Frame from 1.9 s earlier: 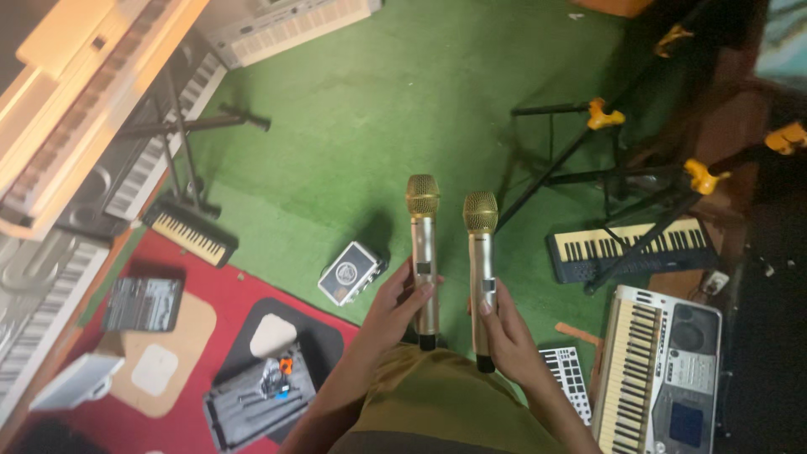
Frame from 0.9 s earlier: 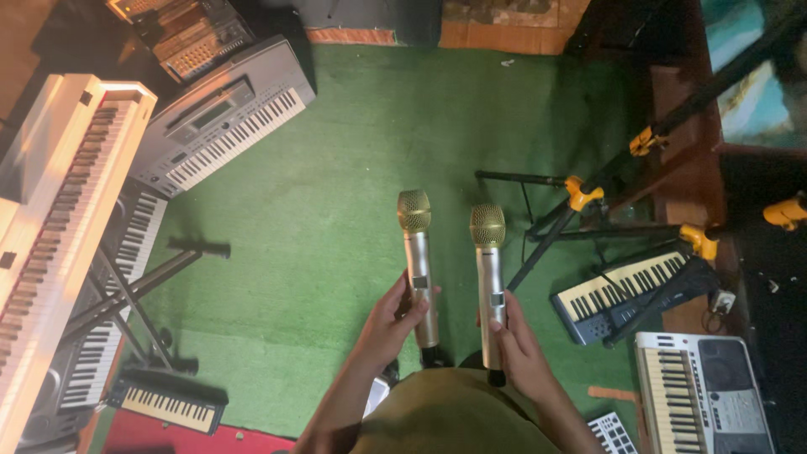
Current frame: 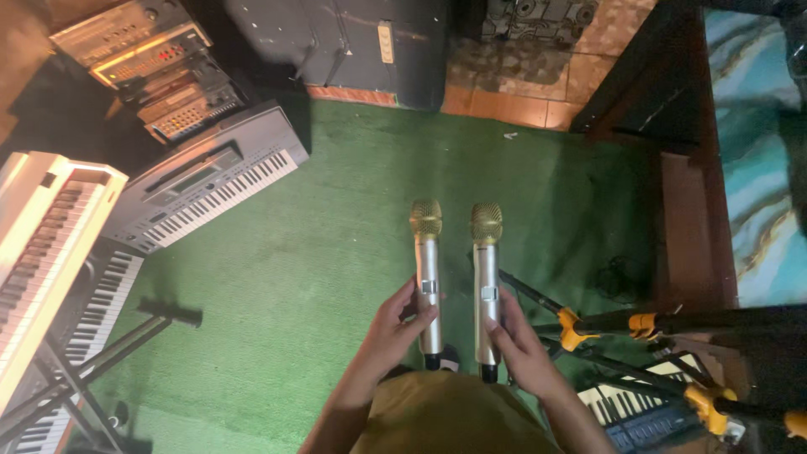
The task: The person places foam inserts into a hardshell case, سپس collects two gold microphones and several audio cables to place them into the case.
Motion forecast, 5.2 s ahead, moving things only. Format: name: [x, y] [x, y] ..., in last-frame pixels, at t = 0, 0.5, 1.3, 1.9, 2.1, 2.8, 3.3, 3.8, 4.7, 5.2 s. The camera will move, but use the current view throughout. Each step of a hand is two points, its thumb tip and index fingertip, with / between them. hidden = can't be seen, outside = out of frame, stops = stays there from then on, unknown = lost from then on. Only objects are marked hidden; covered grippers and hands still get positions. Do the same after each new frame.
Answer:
gold wireless microphone: [429, 281] [460, 171] [477, 27] outside outside outside outside [777, 71] [753, 117] [772, 102]
gold wireless microphone: [488, 288] [509, 188] [508, 64] [608, 2] outside [765, 3] outside [796, 64] [764, 119] [775, 114]
left hand: [436, 310]/[430, 275] [465, 199]/[459, 177] [472, 46]/[475, 37] outside outside [724, 4]/[730, 9] outside [760, 69]/[764, 79] [739, 121]/[746, 122] [761, 107]/[766, 102]
right hand: [490, 323]/[493, 288] [508, 216]/[515, 198] [494, 84]/[509, 79] [590, 22]/[605, 16] [632, 10]/[652, 2] [735, 13]/[760, 20] [802, 1]/outside [771, 62]/[785, 80] [746, 122]/[773, 132] [754, 114]/[778, 129]

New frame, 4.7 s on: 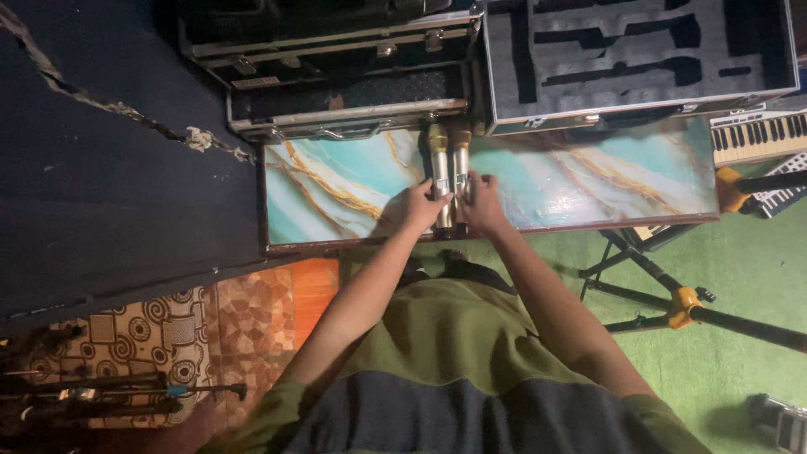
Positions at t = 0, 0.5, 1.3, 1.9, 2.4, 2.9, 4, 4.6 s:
left hand: [452, 196]/[439, 181] [452, 190]/[428, 174] [452, 265]/[429, 200] [373, 257]/[382, 221] [487, 292]/[509, 282] outside outside outside
right hand: [461, 195]/[472, 168] [462, 196]/[477, 169] [605, 253]/[624, 202] [588, 330]/[623, 290] outside outside outside outside

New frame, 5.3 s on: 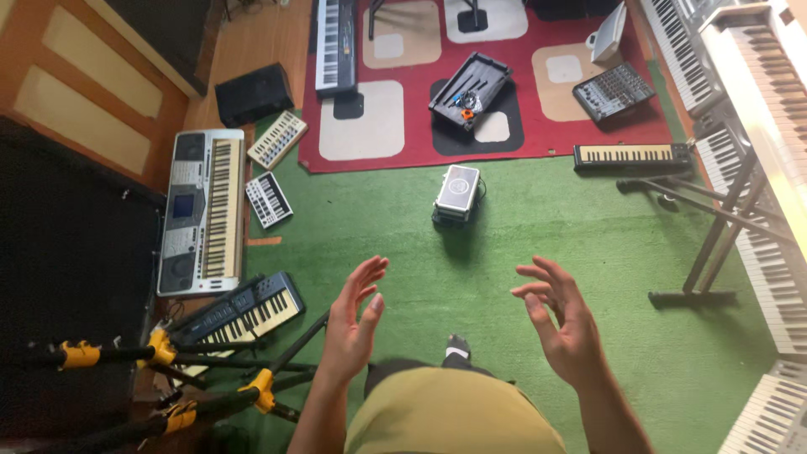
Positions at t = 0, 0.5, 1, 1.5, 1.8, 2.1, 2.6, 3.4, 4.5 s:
left hand: [382, 295]/[377, 258] [346, 202]/[342, 181] [287, 78]/[289, 65] [308, 9]/[311, 3] outside outside outside outside [466, 87]/[463, 83]
right hand: [530, 299]/[535, 259] [470, 194]/[471, 164] [406, 83]/[412, 63] [424, 9]/outside outside outside outside outside [478, 99]/[483, 96]

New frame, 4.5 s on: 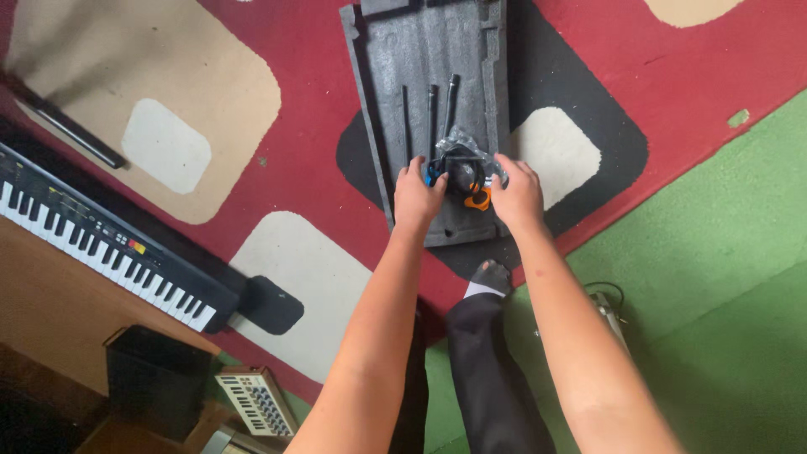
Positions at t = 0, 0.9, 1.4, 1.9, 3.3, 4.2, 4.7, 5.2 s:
coiled black audio cable: [456, 172] [447, 191] outside hidden hidden hidden outside outside
cable in clear plastic bag: [473, 150] [491, 178] outside hidden hidden hidden outside outside
blue microphone ring: [431, 177] [435, 200] [381, 340] outside outside outside outside hidden
left hand: [446, 173]/[421, 155] [425, 205]/[419, 199] outside unknown
right hand: [494, 175]/[498, 151] [502, 212]/[515, 203] outside unknown

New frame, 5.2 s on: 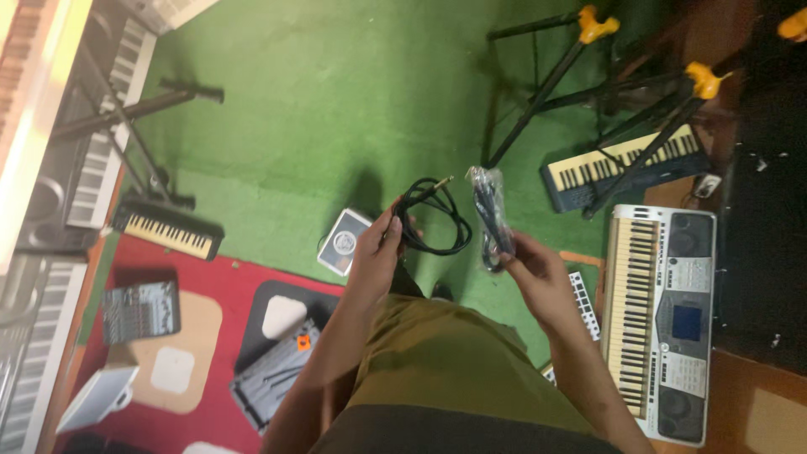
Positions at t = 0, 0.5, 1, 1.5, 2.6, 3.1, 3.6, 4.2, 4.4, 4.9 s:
coiled black audio cable: [432, 217] [424, 106] outside outside outside outside outside outside outside outside
cable in clear plastic bag: [489, 218] [491, 107] outside outside outside outside outside outside outside outside
left hand: [398, 222]/[405, 203] [387, 104]/[399, 95] outside outside outside outside outside outside outside outside
right hand: [502, 255]/[499, 232] [492, 145]/[496, 126] [453, 20]/[470, 3] outside outside outside outside outside outside outside

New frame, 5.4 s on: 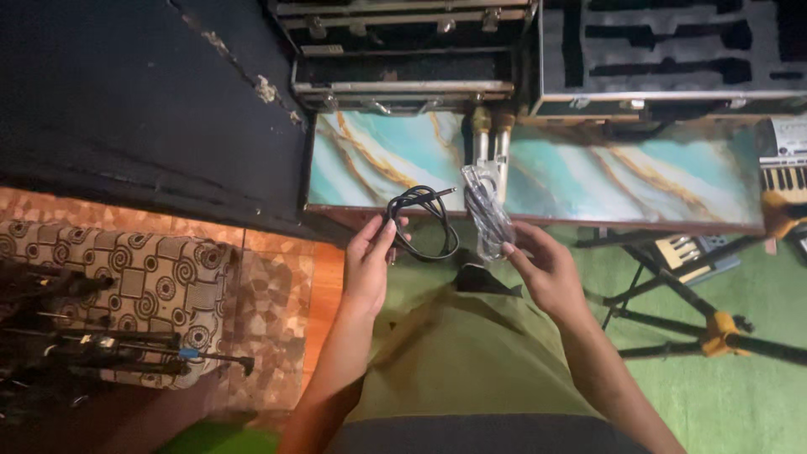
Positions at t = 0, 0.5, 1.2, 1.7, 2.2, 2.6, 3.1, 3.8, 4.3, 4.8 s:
coiled black audio cable: [422, 223] [437, 149] [431, 176] [433, 174] [434, 172] [434, 172] [434, 172] [434, 172] [434, 172] hidden
cable in clear plastic bag: [487, 212] [493, 138] [462, 162] [461, 159] [462, 168] [462, 168] [462, 168] [462, 168] [462, 168] hidden
left hand: [392, 226]/[399, 214] [407, 151]/[414, 140] [417, 162]/[415, 156] [417, 152]/[409, 146] [429, 62]/[429, 35] [477, 36]/outside [499, 28]/outside [575, 141]/[606, 113] [702, 451]/[751, 449] outside
right hand: [505, 249]/[507, 224] [515, 165]/[514, 146] [458, 182]/[467, 161] [463, 172]/[472, 161] [527, 107]/[535, 85] [634, 59]/[647, 16] [672, 105]/[716, 49] [681, 378]/[742, 376] outside outside

